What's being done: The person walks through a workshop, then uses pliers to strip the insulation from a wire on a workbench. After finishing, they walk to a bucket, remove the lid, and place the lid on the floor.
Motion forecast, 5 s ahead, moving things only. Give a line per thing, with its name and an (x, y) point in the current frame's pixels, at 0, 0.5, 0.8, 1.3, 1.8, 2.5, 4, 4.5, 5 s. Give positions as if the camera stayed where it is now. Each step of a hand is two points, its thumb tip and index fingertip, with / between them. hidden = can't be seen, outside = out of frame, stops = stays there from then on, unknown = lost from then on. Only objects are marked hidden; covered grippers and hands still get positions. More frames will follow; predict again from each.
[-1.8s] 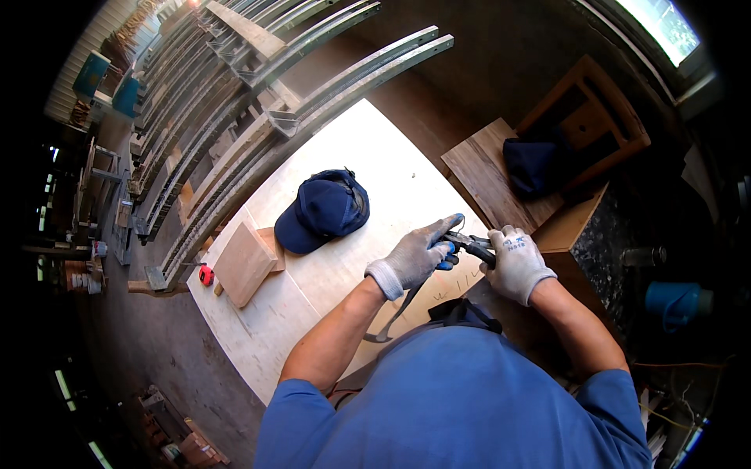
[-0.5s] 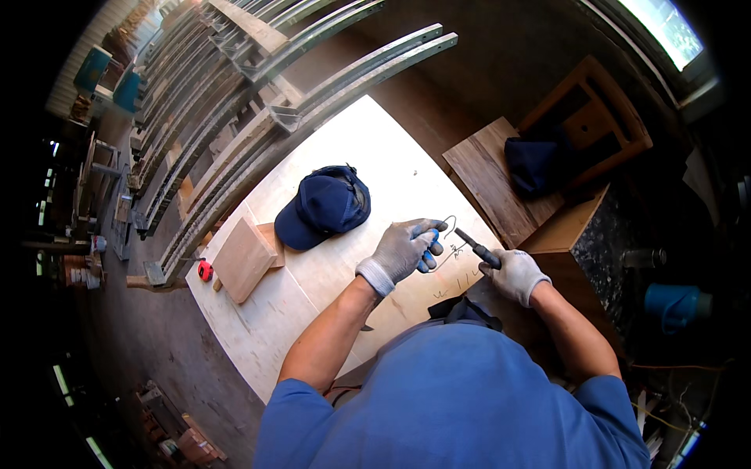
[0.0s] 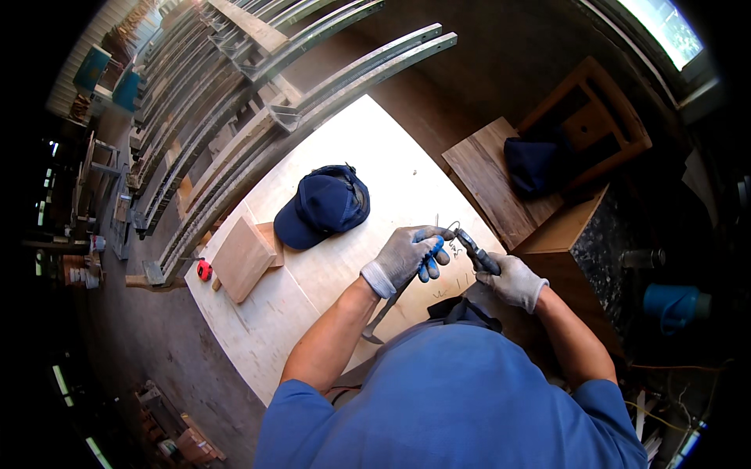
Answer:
metal ladle with wire loop: (393, 300) (393, 303) (393, 307) (387, 312) (383, 325) (355, 291) (381, 275) (384, 275) (351, 295)
left hand: (438, 240)/(448, 237) (443, 242)/(453, 240) (447, 245)/(458, 236) (452, 244)/(463, 234) (454, 246)/(463, 236) (454, 251)/(454, 220) (457, 248)/(451, 244) (462, 253)/(455, 243) (461, 245)/(455, 243)
right hand: (479, 278)/(483, 275) (474, 274)/(480, 273) (479, 260)/(482, 255) (478, 265)/(484, 261) (485, 275)/(491, 264) (483, 273)/(489, 269) (486, 283)/(495, 280) (487, 282)/(496, 281) (487, 279)/(495, 274)

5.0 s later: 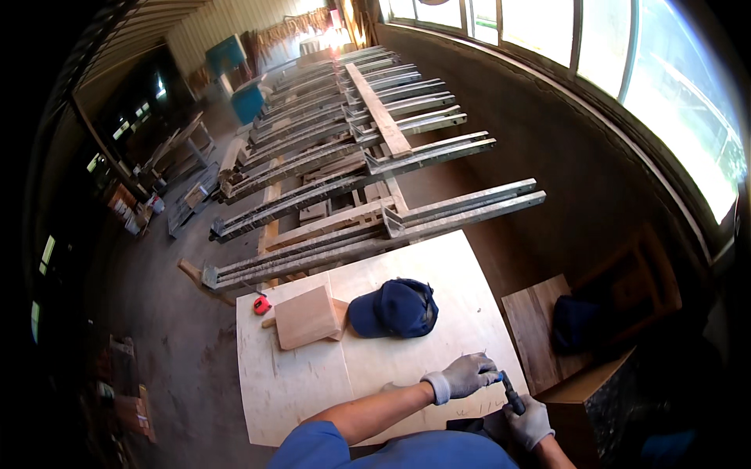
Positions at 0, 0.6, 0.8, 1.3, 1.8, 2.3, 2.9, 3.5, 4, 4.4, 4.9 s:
black-handled pliers: (512, 394) (509, 388) (512, 385) (512, 392) (513, 393) (515, 391) (534, 382) (531, 383) (531, 388) (525, 389) (514, 393)
metal ladle with wire loop: (392, 387) (396, 391) (393, 390) (395, 390) (396, 391) (399, 387) (438, 404) (395, 394) (401, 389) (403, 393) (400, 400)
left hand: (498, 377)/(492, 375) (494, 370)/(486, 375) (488, 378)/(486, 366) (491, 386)/(500, 374) (495, 391)/(502, 377) (494, 393)/(503, 381) (480, 394)/(498, 387) (483, 390)/(493, 379) (479, 395)/(490, 378) (488, 390)/(501, 375) (488, 375)/(495, 359)
right hand: (507, 410)/(515, 408) (508, 399)/(514, 400) (508, 399)/(515, 396) (512, 401)/(516, 393) (520, 402)/(522, 387) (522, 398)/(522, 384) (529, 392)/(532, 381) (528, 396)/(533, 389) (526, 401)/(530, 395) (526, 397)/(529, 382) (510, 406)/(515, 390)

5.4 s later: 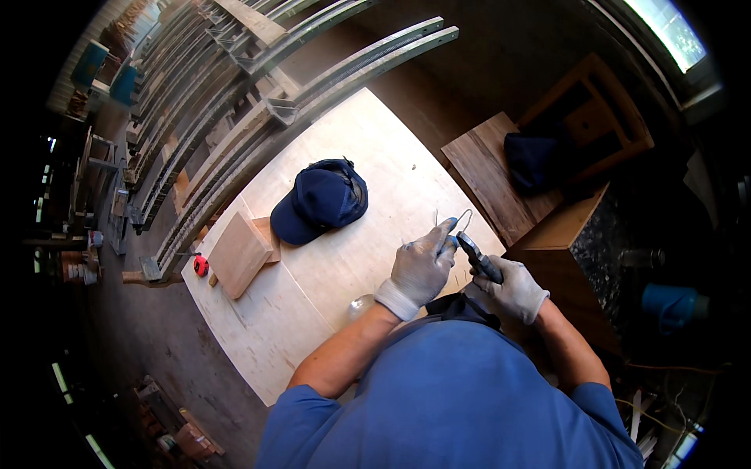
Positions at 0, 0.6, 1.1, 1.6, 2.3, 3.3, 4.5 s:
metal ladle with wire loop: (365, 306) (417, 287) (419, 283) (417, 280) (427, 286) (426, 283) (433, 274)
left hand: (451, 247)/(450, 223) (458, 225)/(464, 236) (460, 220)/(467, 229) (449, 213)/(459, 218) (444, 200)/(464, 225) (453, 230)/(461, 221) (456, 211)/(465, 206)
right hand: (474, 282)/(480, 273) (474, 295)/(478, 290) (467, 293)/(465, 287) (473, 277)/(475, 270) (470, 270)/(476, 263) (476, 257)/(480, 249) (472, 283)/(467, 280)

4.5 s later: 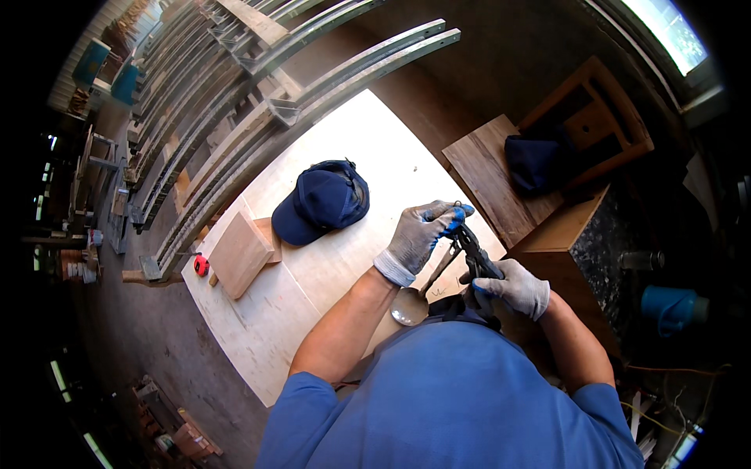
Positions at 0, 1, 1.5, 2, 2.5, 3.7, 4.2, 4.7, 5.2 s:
black-handled pliers: (475, 254) (485, 259) (488, 256) (495, 247) (496, 247) (594, 273) (580, 267) (474, 275) (415, 266)
metal ladle with wire loop: (434, 276) (437, 282) (439, 277) (454, 235) (377, 326) (349, 306) (349, 319) (443, 271) (330, 331)
left hand: (458, 213)/(466, 208) (460, 215)/(470, 223) (461, 224)/(471, 219) (468, 243)/(478, 220) (457, 247)/(465, 225) (458, 260)/(463, 271) (450, 266)/(456, 277) (446, 265)/(454, 269) (442, 287)/(449, 282)
right hand: (473, 284)/(468, 281) (492, 291)/(496, 296) (491, 284)/(489, 289) (491, 268)/(491, 272) (494, 270)/(496, 269) (592, 270)/(587, 273) (576, 262)/(574, 274) (486, 290)/(486, 259) (459, 284)/(458, 265)

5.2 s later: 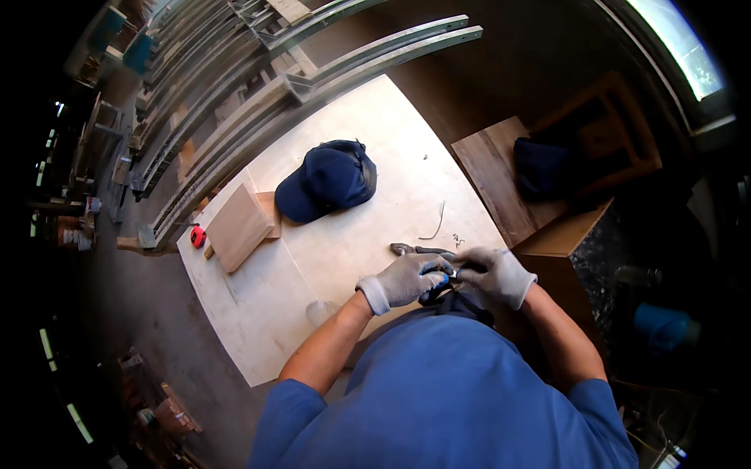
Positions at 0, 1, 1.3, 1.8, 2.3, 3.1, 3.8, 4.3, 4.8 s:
black-handled pliers: (420, 252) (420, 252) (420, 252) (420, 252) (420, 252) (420, 252) (420, 252) (438, 263) (414, 275)
metal ladle with wire loop: (324, 312) (548, 251) (532, 240) (513, 230) (518, 207) (550, 206) (524, 188) (462, 222) (437, 226)
left hand: (442, 277)/(449, 273) (471, 270)/(481, 248) (468, 280)/(472, 264) (507, 239)/(509, 240) (509, 248)/(511, 236) (497, 275)/(497, 268) (482, 290)/(475, 270) (430, 263)/(434, 247) (415, 291)/(400, 280)
right hand: (459, 276)/(460, 257) (562, 261)/(548, 265) (562, 263)/(548, 259) (504, 297)/(503, 283) (518, 230)/(509, 233) (538, 211)/(515, 209) (503, 219)/(498, 234) (486, 256)/(496, 261) (461, 257)/(467, 272)

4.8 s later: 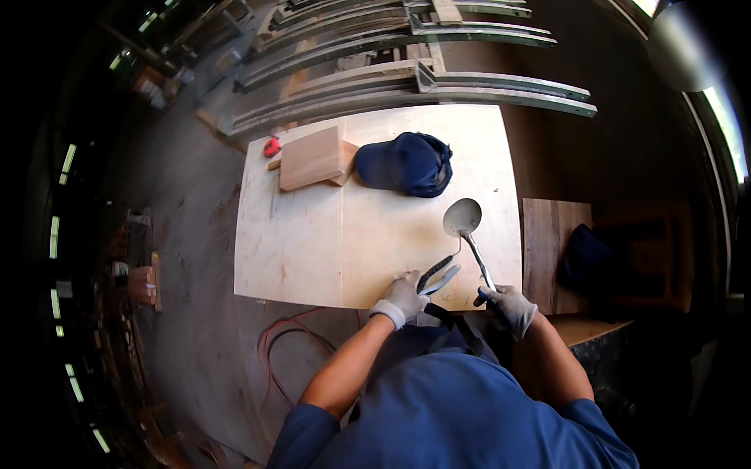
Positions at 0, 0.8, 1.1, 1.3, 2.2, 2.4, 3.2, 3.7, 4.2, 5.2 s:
black-handled pliers: (434, 279) (290, 308) (291, 344) (307, 377) (305, 398) (287, 386) (248, 352) (189, 326) (190, 340) (168, 382)
metal ladle with wire loop: (475, 252) (382, 285) (373, 249) (354, 254) hidden hidden hidden hidden hidden hidden
left hand: (425, 297)/(419, 281) (336, 310)/(331, 302) (322, 337)/(315, 334) (333, 367)/(333, 369) (326, 386)/(329, 385) (316, 376)/(316, 373) (269, 345)/(273, 346) (205, 321)/(209, 323) (204, 331)/(209, 336) (179, 377)/(182, 377)
right hand: (480, 289)/(478, 306) (402, 300)/(416, 309) (394, 272)/(412, 276) (380, 273)/(399, 275) (308, 297)/(312, 290) (287, 300)/(292, 293) (248, 252)/(252, 243) (207, 250)/(210, 242) (196, 255)/(198, 248) (169, 293)/(171, 287)

